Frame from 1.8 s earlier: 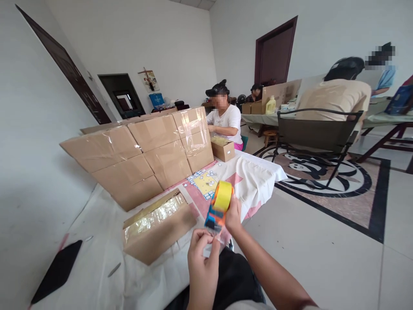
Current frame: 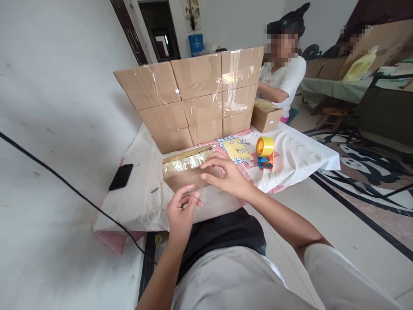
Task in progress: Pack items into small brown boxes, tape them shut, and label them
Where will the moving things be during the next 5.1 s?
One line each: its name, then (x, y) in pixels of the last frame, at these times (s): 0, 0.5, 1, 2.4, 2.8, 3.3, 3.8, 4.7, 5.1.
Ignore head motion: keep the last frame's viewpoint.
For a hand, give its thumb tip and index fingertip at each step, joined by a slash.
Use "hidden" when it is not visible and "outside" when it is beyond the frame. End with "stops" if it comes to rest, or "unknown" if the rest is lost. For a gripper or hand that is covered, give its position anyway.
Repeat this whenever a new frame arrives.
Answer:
small white label sticker: hidden hidden hidden hidden hidden (236, 173) (254, 192) (248, 191) hidden
left hand: (198, 192)/(194, 187) (193, 196)/(185, 189) (186, 177)/(182, 166) (195, 182)/(193, 170) (196, 182)/(193, 170) (229, 168)/(228, 171) (248, 157)/(243, 156) (243, 152)/(238, 149) (228, 146)/(224, 146)
right hand: (204, 174)/(204, 171) (204, 149)/(204, 155) unknown

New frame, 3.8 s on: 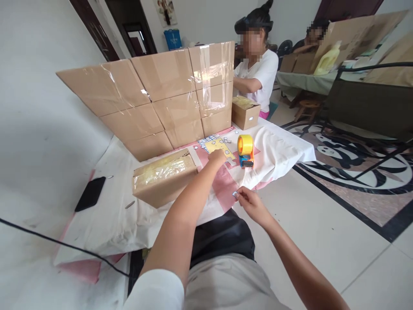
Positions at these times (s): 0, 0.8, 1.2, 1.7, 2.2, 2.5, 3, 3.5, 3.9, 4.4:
small brown box with taped top: (165, 178) (165, 178) (165, 178) (165, 178) (165, 178) (177, 177) (176, 180) (175, 180) (173, 181) (170, 182)
small white label sticker: hidden hidden hidden (203, 153) (206, 155) (205, 163) (199, 174) stops
left hand: (229, 157)/(224, 156) (224, 152)/(219, 149) (206, 148)/(202, 148) (202, 152)/(197, 157) (202, 153)/(198, 159) (182, 149)/(177, 156) (184, 158)/(181, 164) stops
right hand: (235, 194)/(237, 200) (230, 194)/(229, 197) (217, 157)/(218, 154) (212, 148)/(210, 150) (208, 154)/(209, 158) (205, 161)/(206, 165) (198, 174)/(200, 174) (195, 174)/(199, 176) (198, 175)/(198, 175) (201, 187)/(196, 179)

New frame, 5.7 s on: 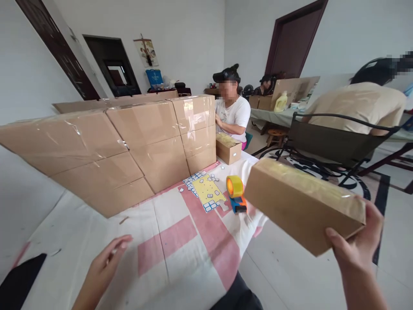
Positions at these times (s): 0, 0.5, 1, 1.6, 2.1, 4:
small brown box with taped top: (303, 205) (247, 158) (244, 153) (244, 153) (244, 153) hidden
small brown box with notched flaps: hidden hidden hidden (76, 172) (84, 167) (63, 180)
left hand: (127, 243)/(131, 241) (125, 256)/(130, 259) (125, 265)/(127, 271) (71, 239)/(68, 256) (90, 233)/(83, 248) outside
right hand: (320, 223)/(352, 193) (237, 171)/(257, 159) (207, 167)/(209, 154) (58, 197)/(52, 176) (77, 185)/(78, 168) (125, 298)/(118, 278)

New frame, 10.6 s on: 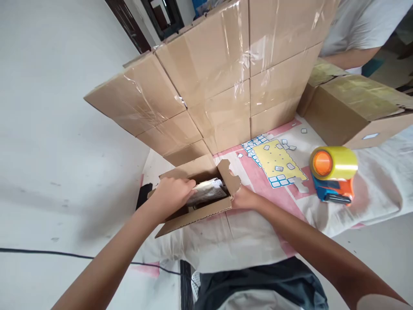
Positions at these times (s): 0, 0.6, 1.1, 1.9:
small brown box with notched flaps: (196, 196) (191, 201) (200, 200) (205, 193)
white snack packet: (205, 191) (199, 197) (199, 197) hidden
left hand: (192, 188)/(184, 194) (132, 223)/(136, 232) (174, 221)/(166, 205) (169, 201)/(163, 189)

